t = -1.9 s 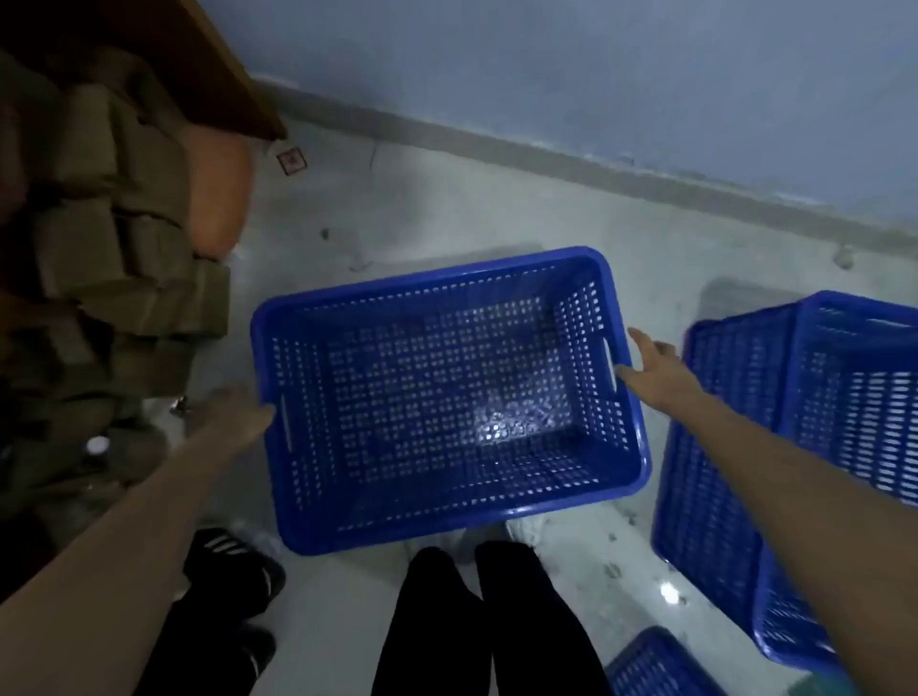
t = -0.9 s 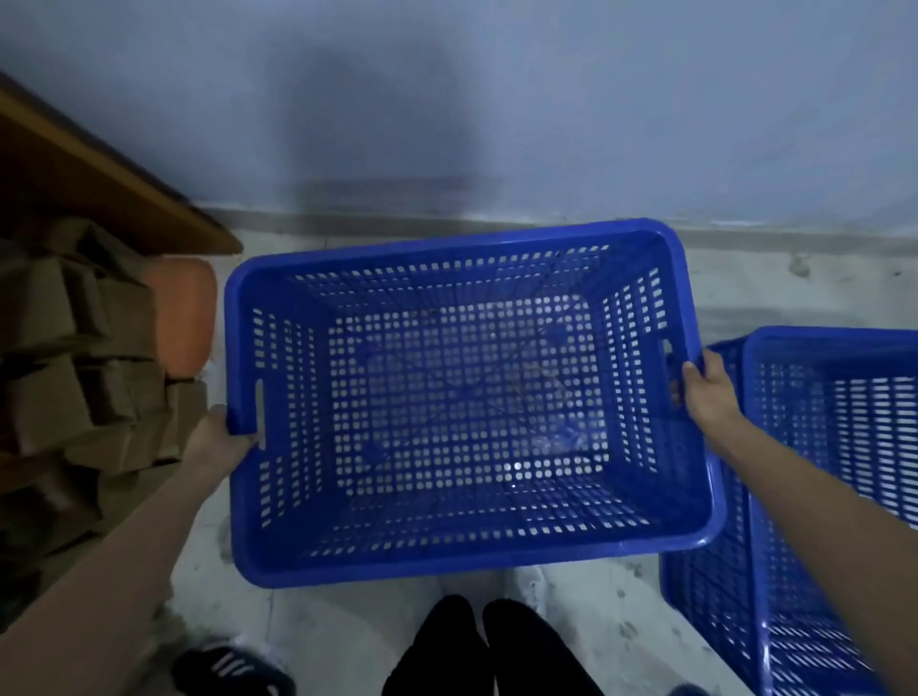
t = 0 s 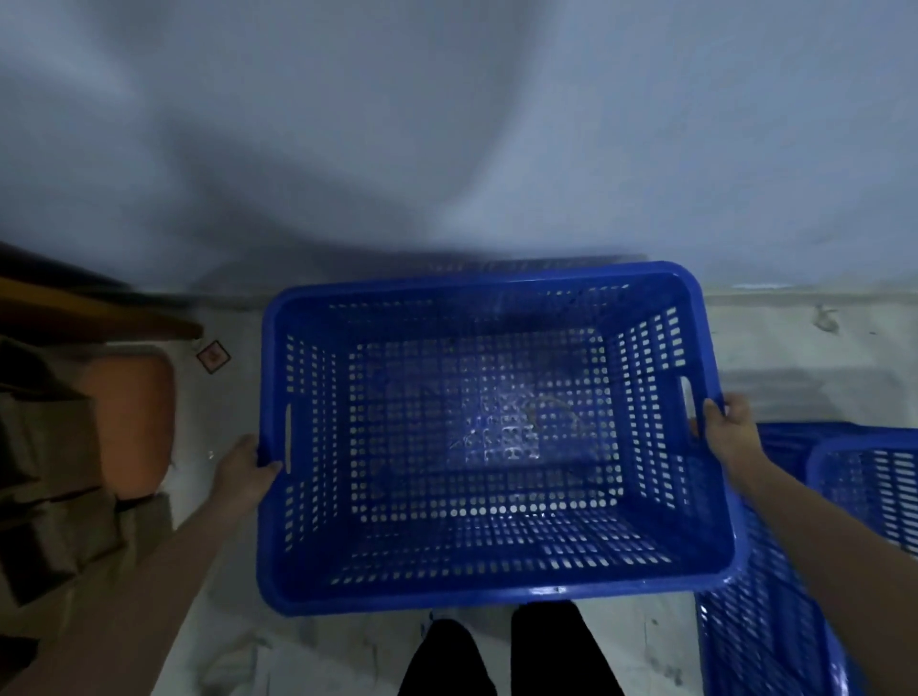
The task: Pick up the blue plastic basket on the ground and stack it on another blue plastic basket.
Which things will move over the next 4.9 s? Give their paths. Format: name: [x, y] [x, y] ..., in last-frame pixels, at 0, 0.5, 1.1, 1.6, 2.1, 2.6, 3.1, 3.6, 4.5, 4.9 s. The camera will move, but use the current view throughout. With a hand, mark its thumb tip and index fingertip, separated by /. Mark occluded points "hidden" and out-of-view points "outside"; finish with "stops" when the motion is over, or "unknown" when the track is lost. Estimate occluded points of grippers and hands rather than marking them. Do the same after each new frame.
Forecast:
dark blue plastic basket: [495, 435] [490, 400] [473, 386] stops
dark blue plastic basket: [832, 560] [832, 560] [832, 560] [832, 560] [832, 560] [832, 560] [810, 566] [828, 593] outside outside
left hand: [276, 465]/[267, 455] [301, 419]/[293, 407] [362, 433]/[336, 421] [581, 437]/[545, 413] [803, 556]/[769, 529] [898, 660]/[823, 630] [818, 626]/[805, 618] [842, 676]/[830, 661] outside outside
right hand: [707, 400]/[705, 401] [694, 386]/[694, 386] [671, 409]/[711, 401] [799, 511]/[836, 476] outside outside outside outside outside unknown

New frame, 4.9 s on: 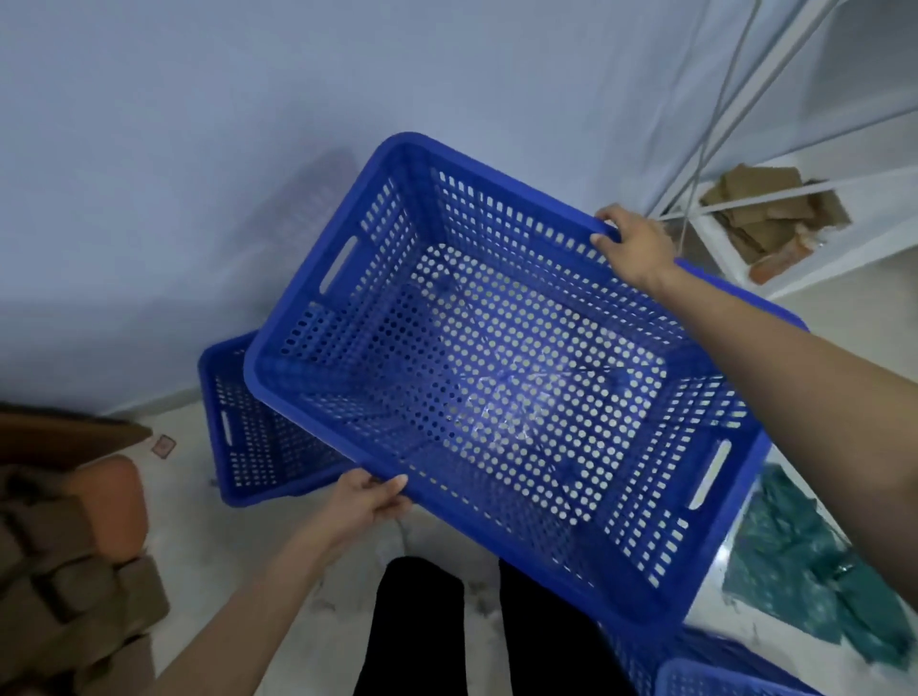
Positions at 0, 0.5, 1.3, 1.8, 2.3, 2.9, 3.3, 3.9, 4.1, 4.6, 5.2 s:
dark blue plastic basket: [516, 380] [342, 399] [276, 381] [283, 378] [296, 367] [293, 364] [285, 370] [295, 366] [290, 368] [289, 365] [281, 351]
left hand: [406, 478]/[412, 476] [266, 541]/[268, 532] [245, 498]/[248, 490] [272, 480]/[274, 475] [113, 406]/[98, 418] [130, 416]/[125, 416] [128, 420]/[122, 423] [127, 422]/[120, 430] [130, 422]/[122, 434] [104, 348]/[93, 375] [101, 307]/[96, 325]
right hand: [596, 233]/[598, 221] [349, 242]/[350, 231] [242, 251]/[233, 239] [267, 273]/[262, 245] [437, 328]/[449, 320] [429, 296]/[443, 304] [425, 305]/[439, 311] [430, 307]/[444, 312] [430, 307]/[442, 312] [401, 254]/[429, 252] [384, 205]/[404, 221]

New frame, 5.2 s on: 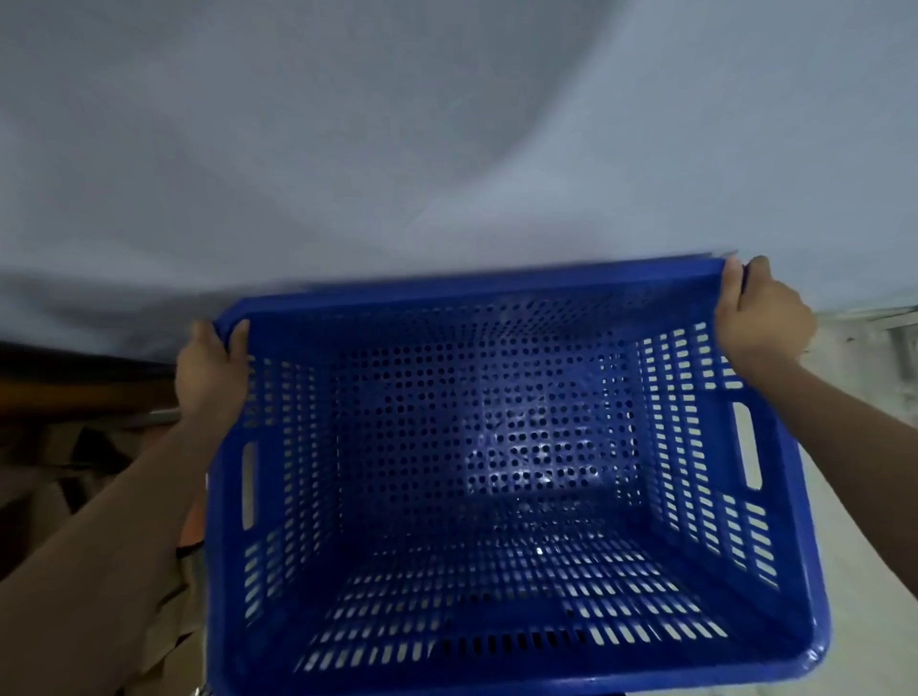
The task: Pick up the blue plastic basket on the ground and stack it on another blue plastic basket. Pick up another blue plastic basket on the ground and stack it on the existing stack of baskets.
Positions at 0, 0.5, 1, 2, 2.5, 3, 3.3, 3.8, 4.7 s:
dark blue plastic basket: [502, 466] [502, 486] [509, 490] [500, 485] [500, 484] [502, 479] [508, 497] [388, 294] [388, 294]
left hand: [241, 322]/[228, 346] [241, 329]/[227, 348] [236, 613]/[225, 640] [340, 632]/[335, 635] [273, 487]/[241, 452] [270, 376]/[229, 311] [268, 379]/[235, 344] [613, 427]/[577, 358] outside
right hand: [740, 262]/[753, 294] [741, 272]/[753, 296] [785, 548]/[806, 574] [699, 576]/[707, 600] [715, 446]/[751, 379] [693, 356]/[767, 272] [720, 387]/[771, 314] [910, 620]/outside outside

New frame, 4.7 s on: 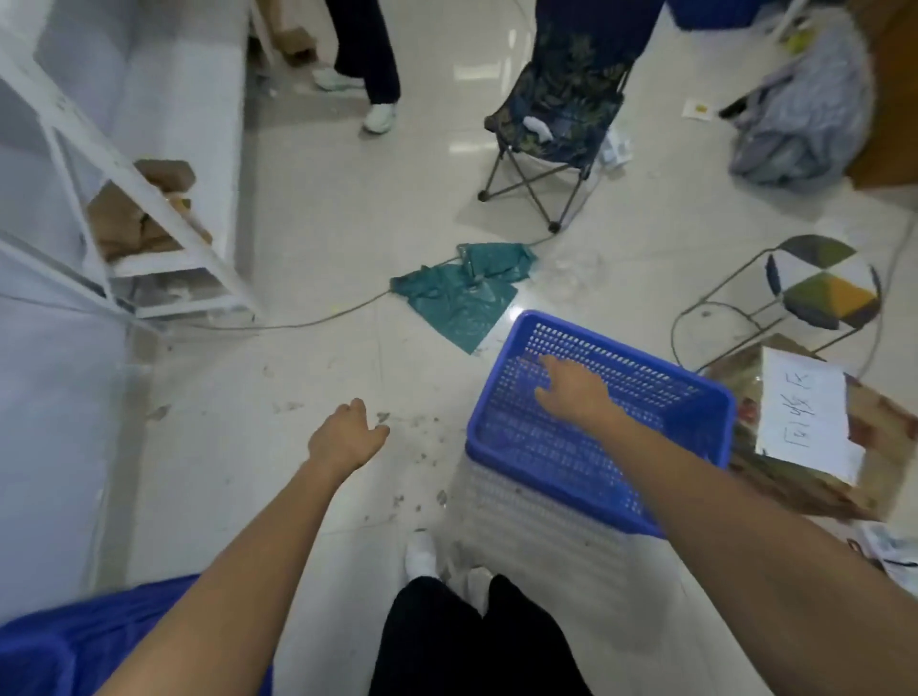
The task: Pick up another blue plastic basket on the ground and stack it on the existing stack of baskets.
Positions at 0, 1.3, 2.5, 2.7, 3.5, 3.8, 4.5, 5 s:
lighter blue plastic basket: [600, 428] [600, 428] [536, 435] [520, 431] [311, 516] [161, 589] outside outside
left hand: [382, 425]/[360, 416] [573, 490]/[563, 506] [536, 515]/[526, 511] [519, 545]/[519, 537] outside outside outside outside
right hand: [534, 389]/[545, 361] [656, 380]/[658, 360] [607, 305]/[606, 299] [566, 291]/[561, 277] [64, 381]/[25, 374] outside outside outside

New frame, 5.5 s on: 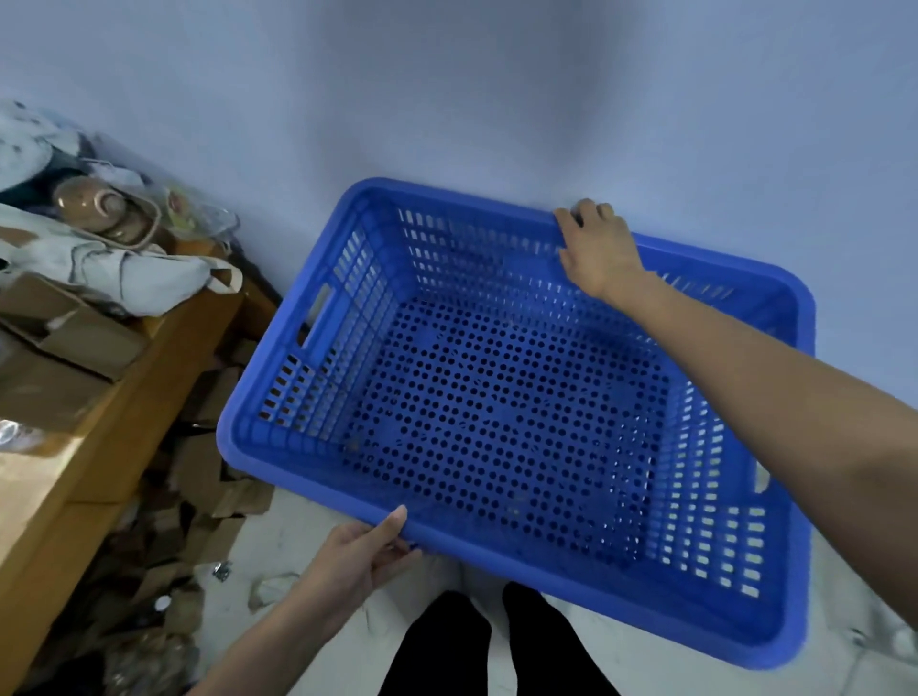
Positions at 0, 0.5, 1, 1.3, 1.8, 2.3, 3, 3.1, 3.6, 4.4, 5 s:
lighter blue plastic basket: [516, 416] [508, 396] [501, 399] [507, 406] [501, 403] [495, 401] [493, 398] [500, 401] [495, 421] [508, 420] [505, 407]
left hand: [403, 509]/[399, 544] [320, 297]/[277, 299] [312, 305]/[299, 313] [317, 304]/[300, 312] [315, 305]/[296, 311] [309, 303]/[288, 315] [299, 319]/[277, 324] unknown
right hand: [568, 250]/[569, 212] [758, 359]/[803, 326] [772, 403]/[786, 427] [774, 418]/[794, 437] [776, 408]/[797, 425] [774, 408]/[795, 423] [780, 447]/[799, 462] [777, 493]/[793, 504] [792, 541]/[803, 548] [782, 530]/[808, 548] [776, 456]/[814, 460]

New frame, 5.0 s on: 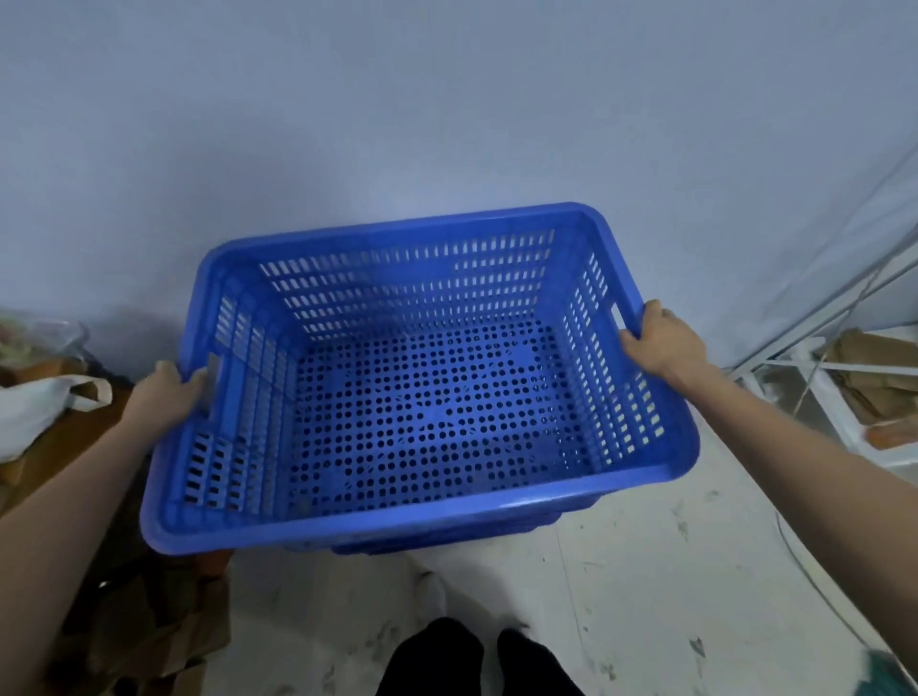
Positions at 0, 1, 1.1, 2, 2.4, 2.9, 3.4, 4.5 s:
left hand: [206, 369]/[174, 386] [226, 252]/[203, 265] [228, 258]/[200, 264] [230, 297]/[212, 269] [213, 297]/[192, 313] [197, 393]/[176, 386] [245, 417]/[191, 386] [221, 492]/[202, 527]
right hand: [625, 329]/[649, 323] [602, 243]/[612, 229] [597, 245]/[613, 227] [553, 256]/[562, 209] [590, 265]/[609, 214] [628, 368]/[646, 317] [597, 370]/[638, 322] [583, 436]/[622, 469]

